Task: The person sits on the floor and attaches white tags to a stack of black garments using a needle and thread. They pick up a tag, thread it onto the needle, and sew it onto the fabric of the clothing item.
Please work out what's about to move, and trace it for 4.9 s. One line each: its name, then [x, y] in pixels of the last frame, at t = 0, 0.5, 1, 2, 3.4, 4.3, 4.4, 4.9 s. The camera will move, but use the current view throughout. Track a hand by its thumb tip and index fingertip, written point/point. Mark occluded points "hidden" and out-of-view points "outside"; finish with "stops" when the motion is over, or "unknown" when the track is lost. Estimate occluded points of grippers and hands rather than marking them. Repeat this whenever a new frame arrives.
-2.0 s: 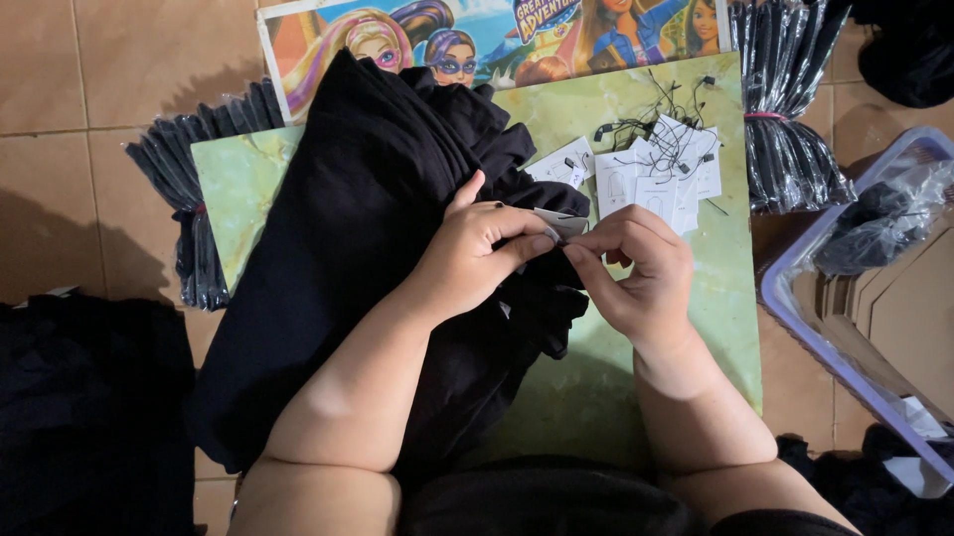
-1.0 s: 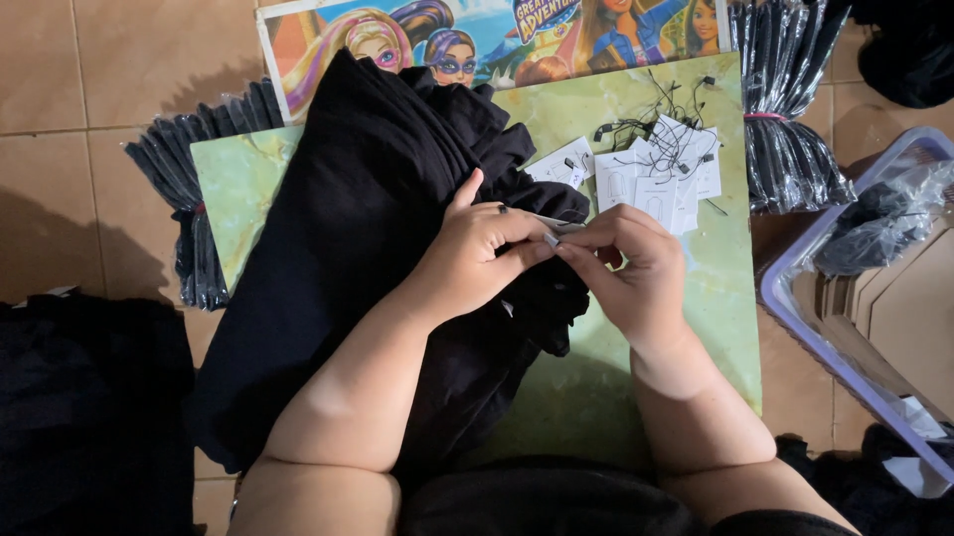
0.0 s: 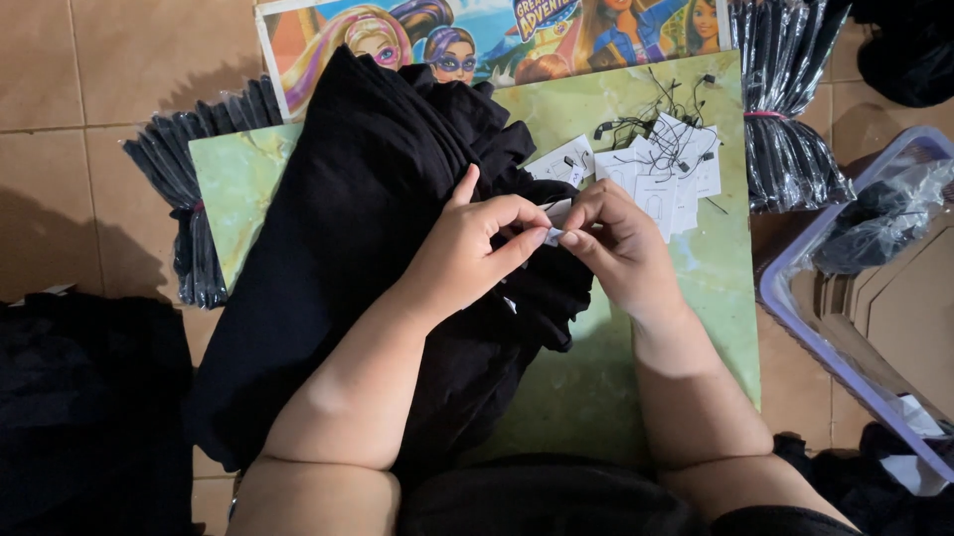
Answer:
white tag with black string: [556, 213] [557, 214] [558, 218] [552, 255] [554, 221] [566, 233] [577, 239] [570, 248]
left hand: [544, 233]/[549, 227] [549, 236]/[550, 229] [547, 241]/[549, 233] [537, 257]/[537, 249] [541, 239]/[544, 235] [535, 237]/[530, 246] [540, 241]/[533, 251] [545, 266]/[535, 273]
right hand: [564, 227]/[568, 229] [559, 227]/[566, 229] [557, 235]/[563, 237] [556, 261]/[553, 250] [577, 244]/[573, 223] [675, 250]/[669, 251] [677, 266]/[680, 264] [695, 279]/[691, 271]

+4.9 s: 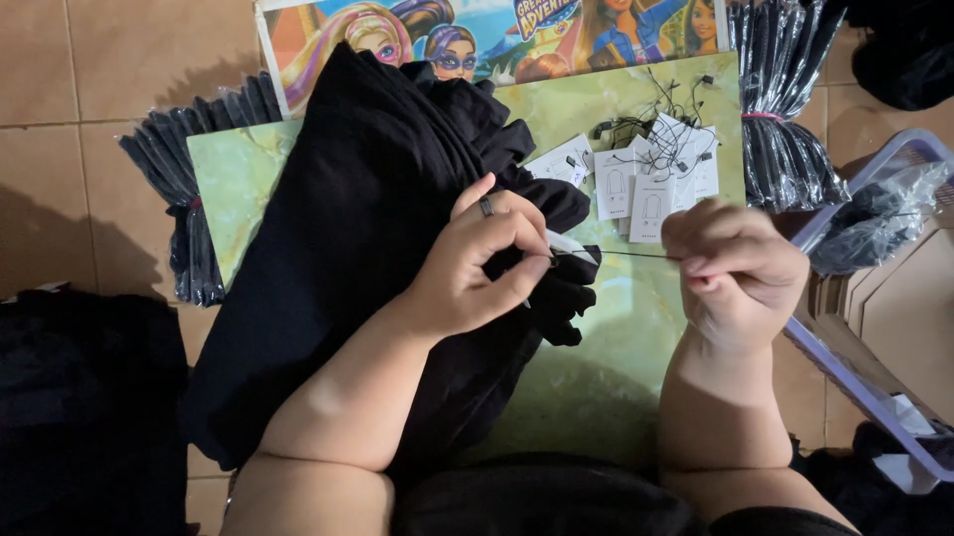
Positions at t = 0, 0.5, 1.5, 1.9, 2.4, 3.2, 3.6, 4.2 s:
stack of black garments: [377, 247] [377, 247] [377, 247] [377, 247] [377, 247] [379, 301] [366, 345] [364, 363]
white tag with black string: [569, 246] [570, 248] [576, 242] [574, 242] [615, 206] [674, 153] [575, 164] [550, 152]
left hand: [544, 263]/[534, 271] [560, 269]/[551, 271] [561, 270]/[557, 273] [557, 284]/[555, 291] [531, 269]/[547, 288] [528, 223]/[546, 180] [497, 296]/[540, 275] [489, 331]/[494, 332]
right hand: [693, 277]/[689, 269] [584, 268]/[586, 270] [574, 275]/[582, 276] [566, 299]/[574, 292] [555, 289]/[569, 294] [686, 174]/[686, 150] [623, 208]/[610, 161] [511, 327]/[515, 291]

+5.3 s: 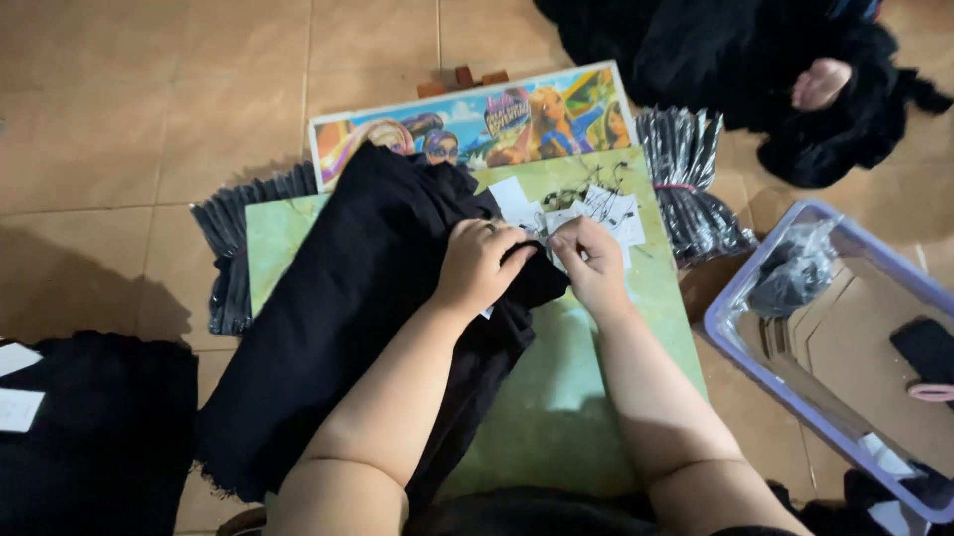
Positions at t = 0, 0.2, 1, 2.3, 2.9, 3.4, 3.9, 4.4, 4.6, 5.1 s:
stack of black garments: [380, 313] [378, 296] [387, 281] [378, 290] [378, 291] [378, 294] [377, 292] stops
white tag with black string: hidden [588, 244] [575, 222] [568, 229] [539, 242] [543, 257] [568, 246] [555, 246] [551, 248] [555, 256]
left hand: [529, 248]/[527, 235] [525, 243]/[524, 232] [524, 245]/[522, 234] [521, 247]/[530, 231] [515, 231]/[520, 245] [527, 250]/[529, 249] [518, 244]/[530, 240] [524, 239]/[533, 230] [528, 242]/[533, 234] [515, 263]/[531, 233]
right hand: [552, 235]/[550, 243] [610, 207]/[591, 213] [554, 228]/[586, 207] [594, 225]/[586, 226] [532, 268]/[542, 250] [549, 244]/[550, 254] [612, 227]/[599, 229] [622, 228]/[606, 234] [562, 244]/[562, 264] [551, 244]/[545, 249]

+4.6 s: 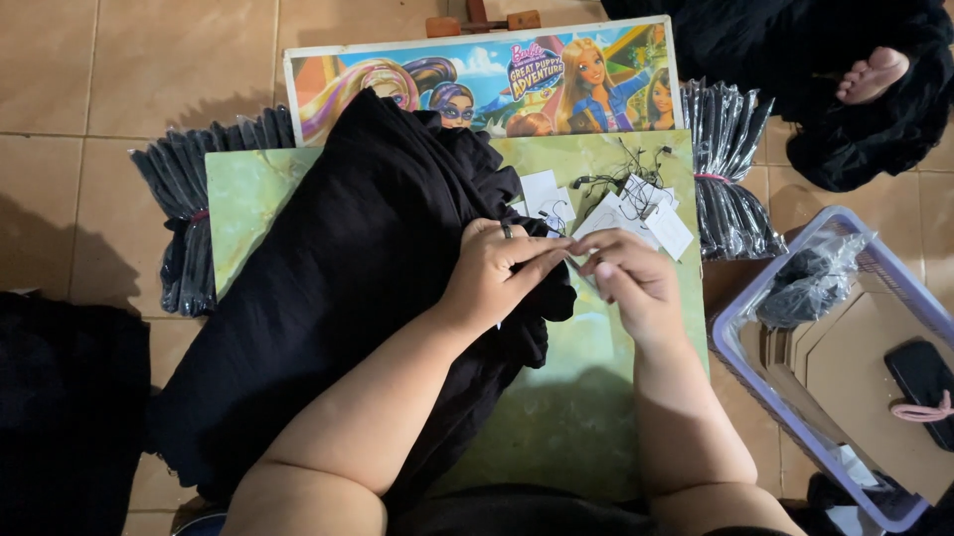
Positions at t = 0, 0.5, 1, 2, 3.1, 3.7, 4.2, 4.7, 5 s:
white tag with black string: [584, 264] [582, 268] [570, 265] hidden hidden hidden [569, 274] [559, 289] [556, 288]
left hand: [558, 254]/[565, 244] [540, 277]/[563, 243] [547, 260]/[552, 216] [544, 257]/[539, 233] [546, 257]/[525, 245] [545, 272]/[524, 260] [546, 249]/[544, 244] stops
right hand: [599, 261]/[594, 283] [580, 252]/[571, 258] [566, 256]/[568, 255] [564, 253]/[565, 256] [561, 252]/[563, 256] [551, 269]/[554, 256] [563, 255]/[566, 259] [553, 259]/[555, 261] [550, 258]/[553, 258]

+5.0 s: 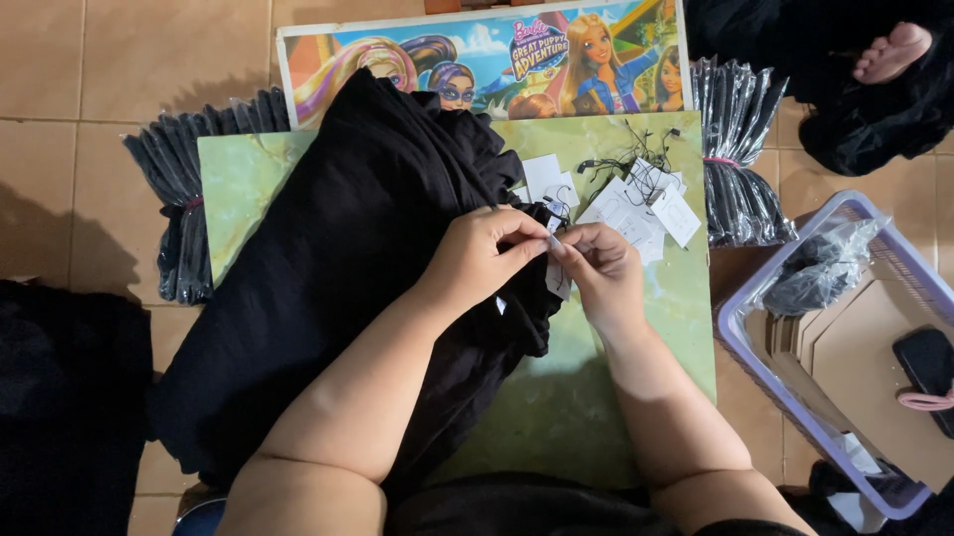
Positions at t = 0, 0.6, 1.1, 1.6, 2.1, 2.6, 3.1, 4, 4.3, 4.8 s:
white tag with black string: [559, 277] [556, 280] [555, 279] [555, 276] [558, 276] [577, 259] [577, 261] [567, 277] [566, 274] [563, 258]
left hand: [547, 242]/[550, 236] [539, 247]/[540, 241] [546, 247]/[546, 243] [545, 245]/[543, 240] [545, 238]/[542, 240] [547, 234]/[543, 228] [558, 244]/[556, 236] [563, 251]/[560, 246] [564, 253]/[561, 249] [561, 277]/[557, 274]
right hand: [553, 246]/[556, 246] [546, 251]/[554, 248] [543, 251]/[549, 251] [547, 246]/[548, 250] [546, 246]/[548, 248] [598, 230]/[622, 192] [584, 252]/[587, 251] [570, 252]/[568, 257] [567, 257]/[567, 258] [549, 284]/[553, 267]

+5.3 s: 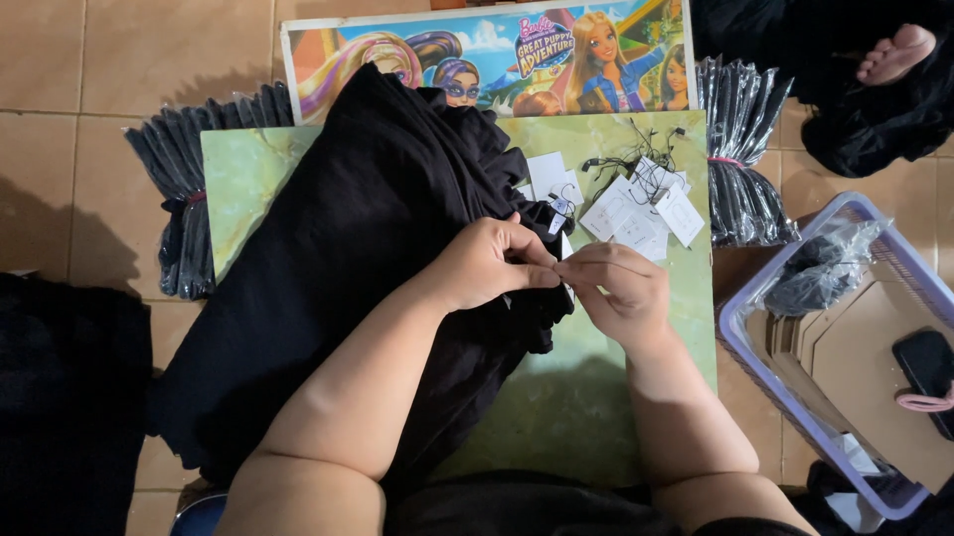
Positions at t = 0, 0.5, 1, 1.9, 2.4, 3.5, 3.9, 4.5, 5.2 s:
green marbled board: [559, 360] [559, 360] [559, 360] [559, 360] [559, 360] [531, 373] [520, 405] [521, 395] [512, 367]
stack of black garments: [370, 272] [370, 272] [370, 272] [331, 320] [300, 387] [326, 489] outside outside [322, 519]
white tag with black string: [568, 259] [567, 259] [568, 268] [552, 254] hidden [628, 322] stops
left hand: [565, 276]/[559, 273] [566, 266]/[565, 266] [562, 255]/[564, 256] [543, 253]/[545, 247] [421, 277]/[399, 227] [164, 535]/[185, 473] outside outside outside
right hand: [563, 271]/[560, 271] [561, 268]/[565, 259] [567, 257]/[568, 253] [540, 296]/[550, 252] [681, 337]/[701, 309] [789, 503]/[783, 490] outside/[782, 532] [824, 534]/[812, 502] [805, 461]/[783, 447]

